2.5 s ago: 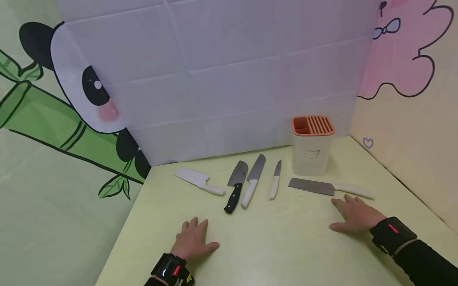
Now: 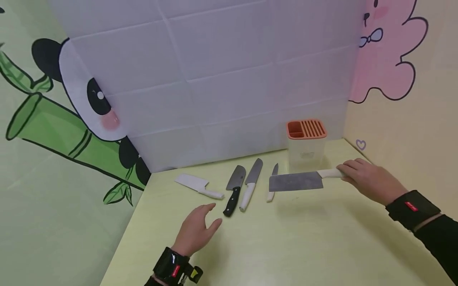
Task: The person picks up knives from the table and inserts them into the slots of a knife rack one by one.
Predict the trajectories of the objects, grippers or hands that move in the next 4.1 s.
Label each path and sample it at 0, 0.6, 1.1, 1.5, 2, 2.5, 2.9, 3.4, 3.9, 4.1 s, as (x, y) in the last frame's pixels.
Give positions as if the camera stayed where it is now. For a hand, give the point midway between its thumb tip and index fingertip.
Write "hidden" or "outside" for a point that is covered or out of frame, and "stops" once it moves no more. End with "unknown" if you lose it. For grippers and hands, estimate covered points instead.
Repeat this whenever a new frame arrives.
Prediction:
rectangular cleaver with cream handle: (316, 179) (305, 187) (301, 191) (299, 193) (291, 184) (285, 174) (294, 180) (304, 182) (337, 161) (346, 147)
left hand: (212, 211) (246, 201) (252, 205) (251, 207) (249, 204) (252, 200) (265, 206) (280, 218) (265, 192) (269, 180)
right hand: (333, 175) (322, 175) (319, 179) (317, 181) (316, 177) (297, 169) (294, 168) (303, 168) (332, 145) (339, 133)

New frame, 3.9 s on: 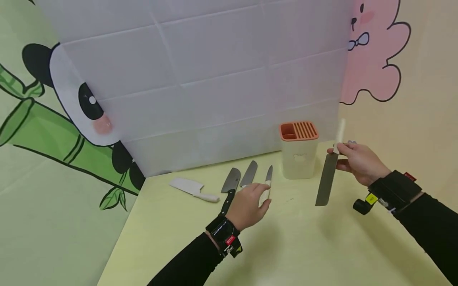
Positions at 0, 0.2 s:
rectangular cleaver with cream handle: (331, 160) (339, 147)
left hand: (264, 193) (266, 181)
right hand: (326, 146) (333, 134)

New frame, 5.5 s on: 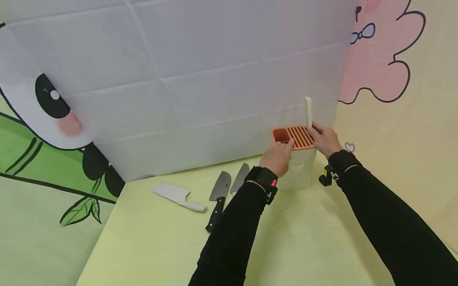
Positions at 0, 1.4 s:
left hand: (285, 148) (247, 158)
right hand: (301, 125) (285, 131)

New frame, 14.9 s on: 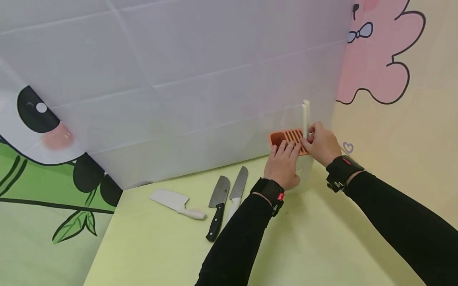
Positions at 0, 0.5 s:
left hand: (290, 157) (269, 157)

